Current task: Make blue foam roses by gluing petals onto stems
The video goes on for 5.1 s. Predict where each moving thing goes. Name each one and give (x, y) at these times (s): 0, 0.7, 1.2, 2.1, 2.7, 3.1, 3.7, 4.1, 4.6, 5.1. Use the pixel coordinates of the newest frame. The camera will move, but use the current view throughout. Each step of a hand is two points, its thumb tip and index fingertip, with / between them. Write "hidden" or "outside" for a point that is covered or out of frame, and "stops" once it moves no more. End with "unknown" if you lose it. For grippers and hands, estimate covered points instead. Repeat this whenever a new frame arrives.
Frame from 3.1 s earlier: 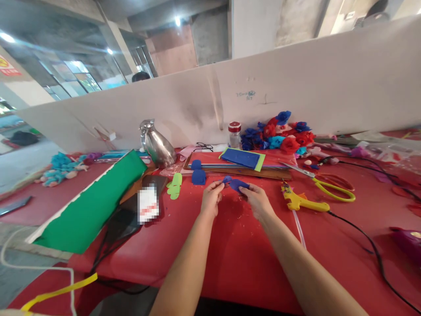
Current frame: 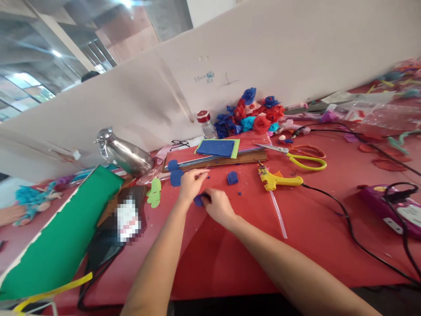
thin wooden stem stick: hidden hidden (192, 161) (202, 184) (194, 185) (195, 187) (195, 187) (195, 183) stops
small stack of blue foam petals: (199, 200) (201, 182) (200, 178) stops
left hand: (208, 173)/(211, 172) (199, 181)/(199, 183) (192, 166)/(194, 163) (203, 179)/(208, 180) (195, 180)/(197, 181) (194, 181)/(197, 182) (195, 182)/(197, 182) (196, 179)/(198, 180) (199, 180)/(199, 181) (199, 181)/(197, 182)
right hand: (206, 199)/(201, 199) (209, 184)/(213, 187) (208, 187)/(211, 190) (205, 191)/(204, 190) (203, 194)/(203, 199) (202, 196)/(202, 201) (202, 199)/(200, 202) (203, 198)/(200, 201) (204, 196)/(203, 200) (204, 198)/(204, 202)

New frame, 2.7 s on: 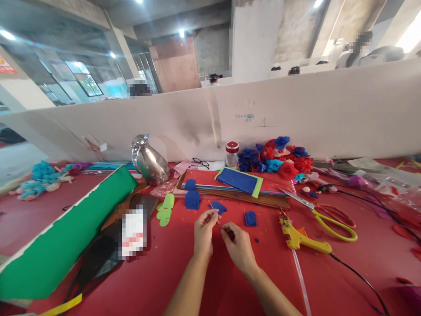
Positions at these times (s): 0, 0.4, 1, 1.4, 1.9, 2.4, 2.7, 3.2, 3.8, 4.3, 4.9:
thin wooden stem stick: (214, 216) (214, 219) (215, 218) (216, 215) (218, 211) (217, 214) (221, 214) (222, 212) (217, 212) (222, 213) (217, 214)
blue foam petal: hidden hidden hidden hidden hidden hidden hidden hidden (250, 216) (251, 217) (234, 216)
left hand: (218, 213)/(218, 212) (216, 213)/(216, 212) (216, 213)/(216, 212) (220, 211)/(219, 211) (221, 213)/(218, 212) (221, 213)/(217, 212) (223, 216)/(222, 212) (226, 218)/(224, 212) (220, 213)/(218, 209) (225, 217)/(223, 214) (234, 219)/(228, 217)
right hand: (222, 230)/(220, 234) (220, 231)/(218, 236) (219, 235)/(216, 237) (221, 234)/(216, 236) (222, 231)/(219, 234) (221, 234)/(219, 237) (223, 231)/(222, 235) (224, 230)/(223, 234) (250, 223)/(251, 220) (259, 221)/(255, 224) (241, 217)/(240, 219)

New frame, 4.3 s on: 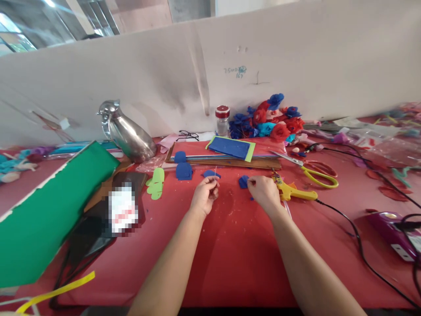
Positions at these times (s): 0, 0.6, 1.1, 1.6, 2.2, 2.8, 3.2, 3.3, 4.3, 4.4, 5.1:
thin wooden stem stick: (215, 178) (210, 179) (202, 177) (191, 174) (203, 176) (213, 176) (208, 177) (209, 177) (217, 176) stops
blue foam petal: (244, 181) (228, 180) (221, 182) (215, 181) (222, 180) (229, 178) (226, 179) (227, 179) (231, 180) (230, 183) (230, 184)
left hand: (219, 182)/(217, 179) (228, 182)/(222, 182) (218, 180)/(210, 181) (207, 176)/(199, 170) (216, 183)/(213, 176) (233, 184)/(225, 185) (228, 182)/(222, 185) (229, 183)/(223, 186) (232, 182)/(230, 180) (232, 182)/(229, 183) (229, 184)/(222, 183)
right hand: (252, 183)/(248, 187) (235, 180)/(234, 182) (257, 168)/(255, 168) (250, 183)/(246, 183) (250, 181)/(248, 181) (232, 182)/(239, 184) (237, 176)/(239, 182) (236, 176)/(237, 180) (233, 180)/(235, 182) (231, 182)/(233, 184) (286, 193)/(278, 185)

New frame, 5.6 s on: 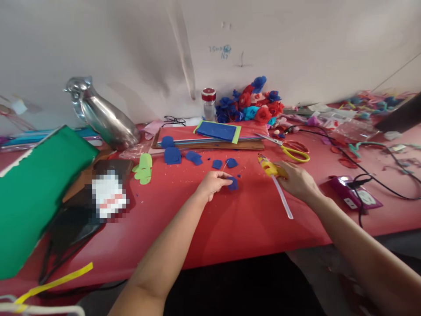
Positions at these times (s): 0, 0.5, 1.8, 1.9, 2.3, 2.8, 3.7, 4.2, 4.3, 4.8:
yellow hot glue gun: (271, 169) (268, 191) (259, 185) (261, 185) (256, 188) (258, 186) (263, 165) (274, 167) stops
thin wooden stem stick: (224, 168) (226, 169) hidden hidden hidden hidden (210, 155) (206, 156) (205, 156) (223, 159)
blue foam petal: (233, 183) (232, 182) (232, 183) (233, 183) (232, 182) (232, 183) (219, 167) (218, 163) (225, 158) (233, 150)
left hand: (232, 182)/(232, 180) (230, 180)/(231, 182) (230, 182)/(229, 182) (230, 182)/(230, 183) (230, 181)/(230, 183) (230, 182)/(230, 183) (219, 167)/(217, 164) (220, 165)/(219, 164) (210, 156)/(213, 156) (225, 163)/(223, 158)
right hand: (277, 175)/(272, 164) (264, 201)/(264, 204) (257, 193)/(260, 197) (259, 192)/(261, 197) (255, 197)/(260, 204) (257, 194)/(262, 200) (263, 165)/(254, 156) (225, 165)/(222, 168) (227, 155)/(225, 159) (238, 145)/(238, 149)

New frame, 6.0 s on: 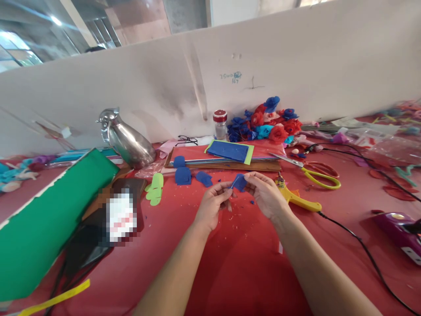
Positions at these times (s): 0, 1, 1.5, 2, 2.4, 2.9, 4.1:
blue foam petal: (239, 182) (240, 185) (240, 187) (239, 189) stops
left hand: (234, 190)/(234, 185) (235, 191)/(234, 189) (234, 191)/(233, 192) (233, 192)/(232, 197) stops
right hand: (246, 176)/(247, 181) (241, 180)/(241, 182) (241, 181)/(241, 184) (238, 183)/(238, 186) (237, 184)/(239, 189) (239, 185)/(239, 189) (239, 187)/(238, 191)

